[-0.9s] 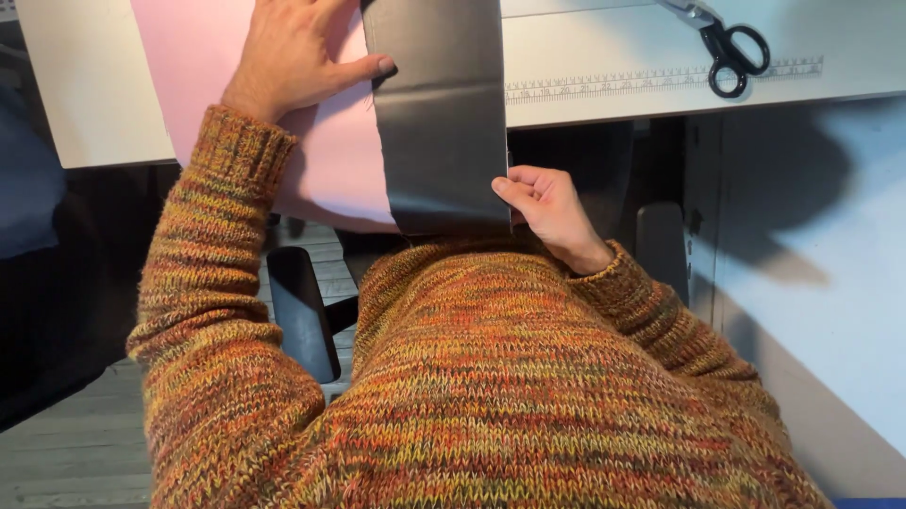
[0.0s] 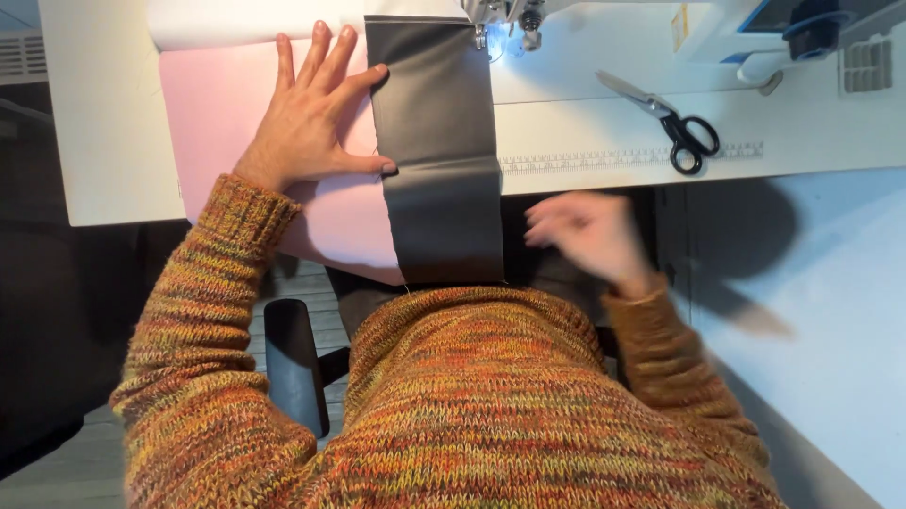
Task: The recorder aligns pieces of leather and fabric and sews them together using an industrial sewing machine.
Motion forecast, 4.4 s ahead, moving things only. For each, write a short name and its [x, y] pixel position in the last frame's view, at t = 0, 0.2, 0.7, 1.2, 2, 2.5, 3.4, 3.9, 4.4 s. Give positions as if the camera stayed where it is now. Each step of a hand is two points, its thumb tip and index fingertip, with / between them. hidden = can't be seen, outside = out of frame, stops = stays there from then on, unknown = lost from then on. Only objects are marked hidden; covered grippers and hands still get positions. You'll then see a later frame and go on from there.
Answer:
pink and white fabric panel with black leather strip: [347, 134] [343, 134] [336, 131] [340, 131] [342, 131] [340, 129] [324, 113] [322, 103] [318, 108]
left hand: [394, 167]/[383, 70] [391, 170]/[378, 68] [389, 172]/[374, 70] [391, 174]/[375, 72] [394, 174]/[379, 71] [394, 174]/[382, 74] [609, 175]/[625, 80] [720, 193]/[716, 76] [724, 192]/[708, 72]
right hand: [551, 214]/[543, 212] [716, 85]/[734, 66] [700, 87]/[724, 54] [720, 88]/[716, 85] [715, 87]/[719, 76] [487, 224]/[494, 225] [475, 247]/[477, 242] [479, 252]/[486, 208] [479, 252]/[479, 220]

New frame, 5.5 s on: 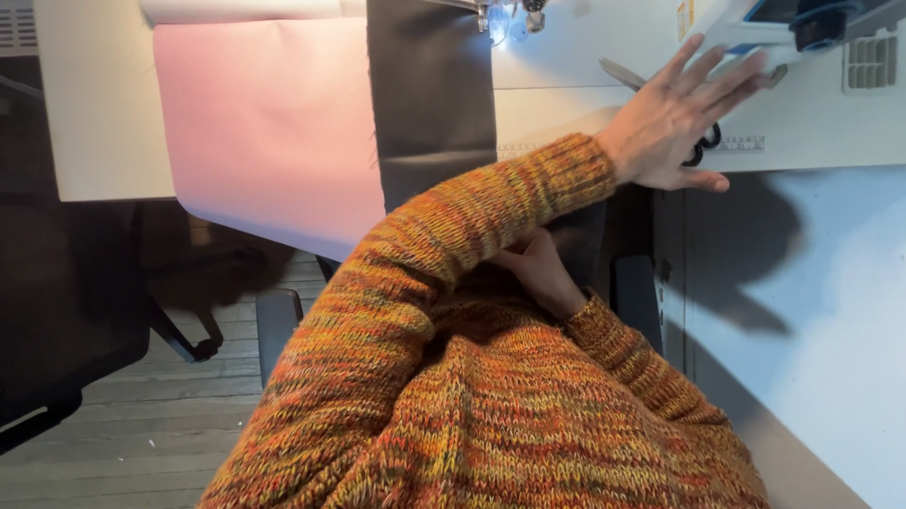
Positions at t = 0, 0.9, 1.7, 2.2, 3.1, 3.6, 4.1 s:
pink and white fabric panel with black leather strip: [340, 102] [350, 105] [365, 105] [374, 127] [374, 164] [365, 120] [347, 96]
left hand: [732, 189]/[748, 78] [407, 181]/[391, 127] [405, 169]/[390, 122] [410, 212]/[400, 213] [413, 222]/[415, 227] [410, 236]/[415, 241] [418, 241]/[421, 253]
right hand: [489, 251]/[489, 235] [497, 222]/[499, 234] [486, 232]/[483, 237] [489, 225]/[477, 232] [493, 224]/[478, 229] [497, 236]/[485, 247] [525, 205]/[520, 210]

